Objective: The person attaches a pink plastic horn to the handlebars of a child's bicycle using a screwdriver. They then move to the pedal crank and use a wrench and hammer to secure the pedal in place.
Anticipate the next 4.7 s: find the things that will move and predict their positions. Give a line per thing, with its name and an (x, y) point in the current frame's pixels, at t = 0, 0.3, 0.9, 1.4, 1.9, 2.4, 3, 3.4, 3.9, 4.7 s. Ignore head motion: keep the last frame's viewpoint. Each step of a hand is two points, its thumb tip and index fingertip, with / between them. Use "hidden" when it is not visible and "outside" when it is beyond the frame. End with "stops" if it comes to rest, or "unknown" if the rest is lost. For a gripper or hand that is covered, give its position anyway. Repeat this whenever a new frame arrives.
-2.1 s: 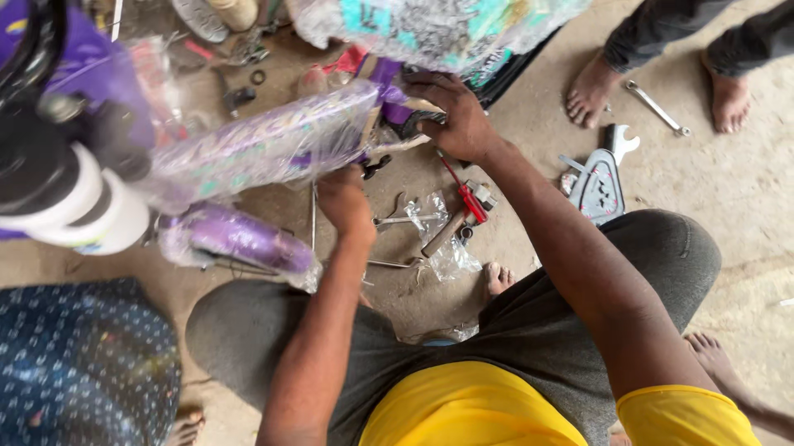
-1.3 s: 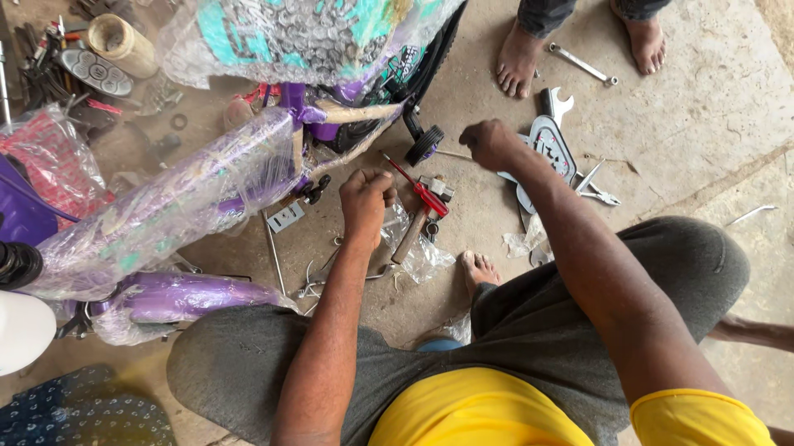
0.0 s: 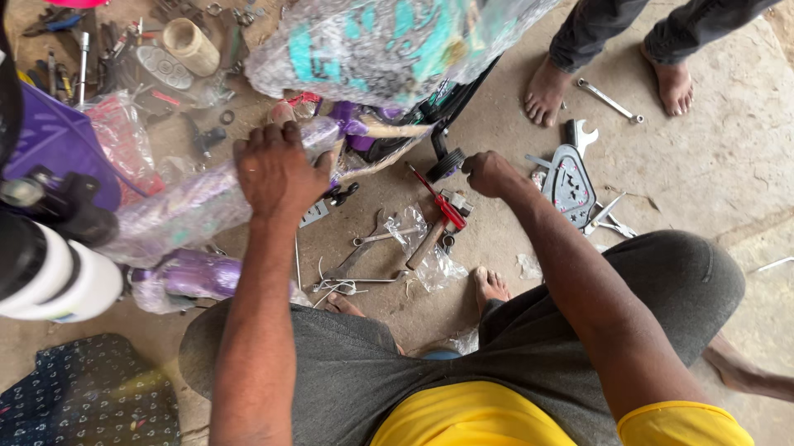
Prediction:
purple child's bicycle wrapped in plastic: (320, 134) (265, 150) (267, 154) (274, 161) (263, 161) (268, 151) (278, 146) (270, 147) (271, 160) (280, 159)
silver offset ring wrench: (385, 235) (385, 235) (385, 235) (385, 235) (385, 235) (387, 231) (402, 225) (396, 202) (389, 168) (381, 176)
hammer with wooden handle: (434, 233) (434, 233) (434, 233) (434, 233) (430, 234) (468, 208) stops
crumpled clear plastic sleeve: (426, 251) (426, 251) (426, 251) (426, 251) (426, 251) (381, 256) (374, 226) (361, 206) (354, 186) (391, 255)
left hand: (327, 155)/(286, 124) (284, 154)/(244, 137) (302, 125)/(269, 123) (317, 143)/(277, 134) (308, 149)/(261, 117) (303, 132)/(294, 137) (315, 130)/(305, 130) (347, 146)/(336, 143) (354, 144)/(337, 120) (354, 137)/(341, 111)
right hand: (476, 174)/(465, 169) (467, 170)/(465, 154) (432, 117)/(436, 113) (444, 118)/(444, 115) (423, 230)/(425, 232) (379, 240)/(369, 234) (418, 176)/(407, 180) (406, 160)/(391, 160) (374, 165)/(360, 156) (349, 194)/(344, 187)

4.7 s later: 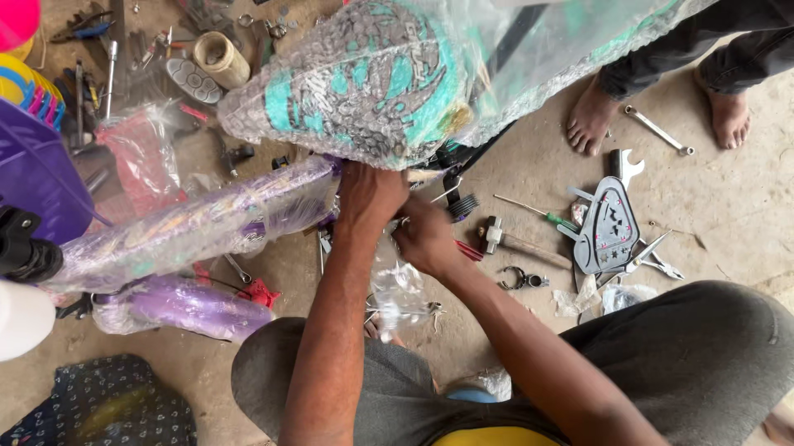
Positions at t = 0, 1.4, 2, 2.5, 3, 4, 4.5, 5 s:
silver offset ring wrench: (429, 203) (458, 186) (456, 192) (453, 210) (458, 199) (461, 190) (462, 186) (474, 234)
right hand: (398, 223)/(393, 215) (453, 184)/(443, 191) (440, 187)/(443, 188) (450, 232)/(446, 228) (458, 193)/(448, 197) (438, 208)/(456, 193) (457, 187)/(447, 200) (467, 226)/(464, 238)

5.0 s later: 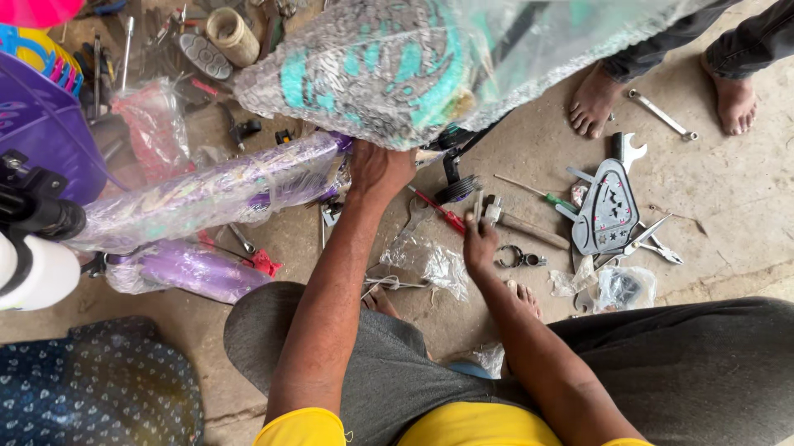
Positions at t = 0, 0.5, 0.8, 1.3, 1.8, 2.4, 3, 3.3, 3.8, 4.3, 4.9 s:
purple child's bicycle wrapped in plastic: (333, 159) (330, 153) (330, 155) (331, 153) (324, 143) (323, 145) (320, 143) (329, 156) (324, 154) stops
silver offset ring wrench: (478, 211) (438, 287) (438, 287) (438, 287) (438, 287) (438, 287) (438, 287) (438, 287) (438, 287) (438, 287) (418, 281)
hammer with wooden handle: (524, 227) (524, 227) (521, 233) (488, 198) (481, 181) (482, 192) (473, 192) (469, 200) (497, 227) (516, 254) (518, 249)
crumpled clear plastic sleeve: (431, 264) (431, 264) (431, 264) (431, 264) (431, 264) (431, 264) (431, 264) (431, 264) (431, 264) (431, 264) (391, 275)
left hand: (411, 146)/(402, 129) (413, 148)/(399, 112) (412, 150)/(399, 125) (412, 147)/(398, 115) (405, 143)/(393, 109) (407, 144)/(394, 107) (403, 136)/(393, 99) (397, 138)/(390, 119) (400, 142)/(391, 109) (406, 148)/(391, 113) (404, 146)/(391, 118)
right hand: (470, 215)/(467, 227) (493, 231)/(496, 221) (511, 242)/(521, 232) (484, 198)/(483, 193) (475, 183)/(479, 175) (471, 189)/(477, 183) (463, 193)/(470, 189) (458, 194)/(465, 185) (495, 206)/(498, 213) (514, 234)/(531, 245) (429, 283)/(426, 281)

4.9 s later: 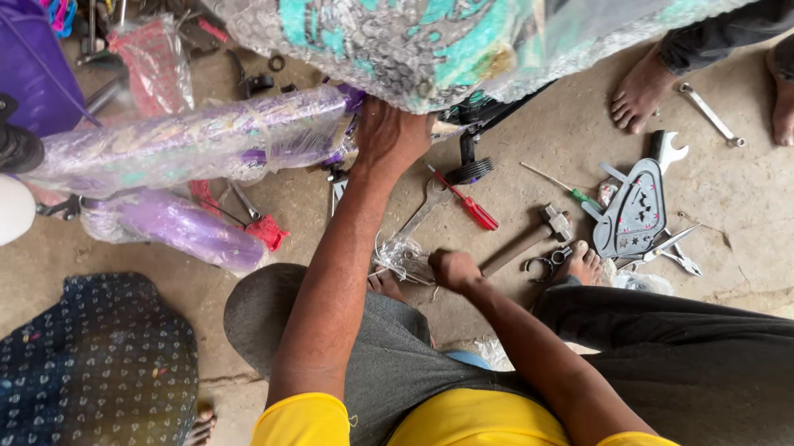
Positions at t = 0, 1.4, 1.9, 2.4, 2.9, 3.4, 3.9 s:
purple child's bicycle wrapped in plastic: (335, 114) (321, 129) (314, 125) (311, 126) (317, 124) (319, 119) (317, 129)
silver offset ring wrench: (428, 265) (554, 123) (517, 130) (517, 130) (516, 136) (545, 112) (546, 124)
crumpled clear plastic sleeve: (403, 258) (446, 277) stops
left hand: (430, 115)/(420, 81) (457, 138)/(452, 138) (471, 135)/(454, 122) (466, 134)/(453, 125) (471, 145)/(453, 125) (466, 139)/(455, 123) (468, 140)/(456, 116)
right hand: (436, 265)/(433, 262) (507, 146)/(509, 141) (445, 221)/(443, 216) (413, 208)/(412, 201) (481, 167)/(494, 154) (496, 151)/(495, 136) (493, 145)/(497, 133)

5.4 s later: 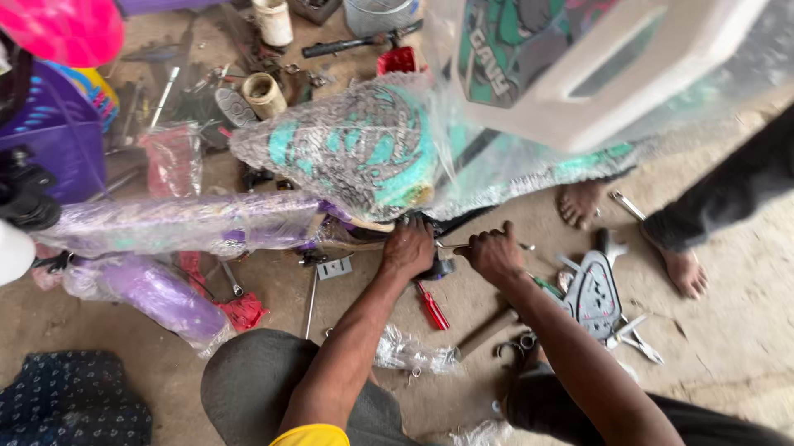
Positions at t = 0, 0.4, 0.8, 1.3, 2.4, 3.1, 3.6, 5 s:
silver offset ring wrench: (486, 247) (493, 236) (492, 242) (492, 233) (497, 235) (487, 229) (494, 241) (497, 229)
left hand: (425, 237)/(421, 224) (432, 245)/(423, 249) (441, 241)/(427, 221) (434, 244)/(428, 226) (434, 246)/(430, 242) (441, 235)/(437, 236) (437, 236)/(433, 236) (435, 234)/(433, 233)
right hand: (459, 247)/(479, 244) (465, 240)/(481, 234) (465, 240)/(479, 240) (468, 244)/(480, 238) (468, 246)/(480, 248) (491, 216)/(497, 215) (473, 245)/(478, 241) (489, 231)/(514, 232)

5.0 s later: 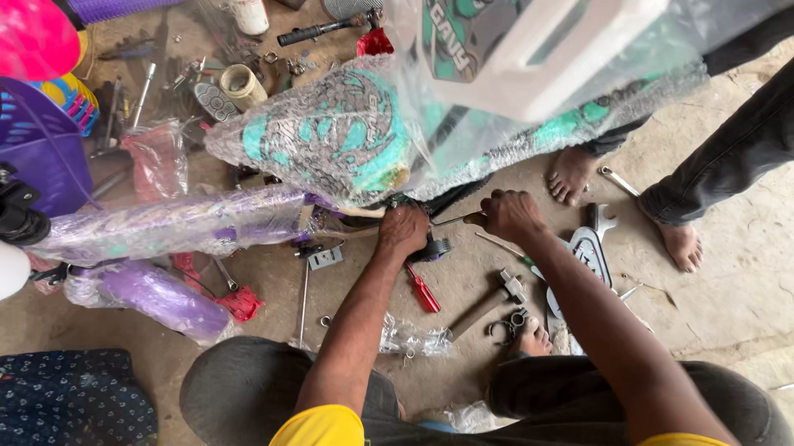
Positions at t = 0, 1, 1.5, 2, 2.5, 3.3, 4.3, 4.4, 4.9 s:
purple child's bicycle wrapped in plastic: (298, 211) (299, 213) (304, 202) (316, 208) stops
silver offset ring wrench: (475, 216) (481, 209) (477, 223) (471, 261) (454, 286) (454, 286) (454, 286) (454, 286) hidden
small clear plastic bag: hidden hidden (598, 345) (598, 345) (598, 345) (593, 318) (374, 278) (372, 271) (366, 272)
black bicycle pedal: hidden hidden hidden hidden (594, 354) (592, 320) hidden hidden (375, 277)
left hand: (412, 225)/(411, 223) (421, 217)/(417, 219) (423, 219)/(422, 218) (394, 264)/(386, 255) (415, 296)/(413, 282) (423, 257)/(416, 238) (366, 283)/(366, 279) (370, 280)/(370, 274) (372, 252)/(373, 259)
right hand: (463, 219)/(490, 218) (549, 156)/(556, 156) (455, 207)/(470, 218) (468, 258)/(472, 260) (430, 309)/(435, 308) (565, 317)/(612, 326) (496, 270)/(515, 260) (499, 287)/(531, 273) (408, 268)/(405, 254)

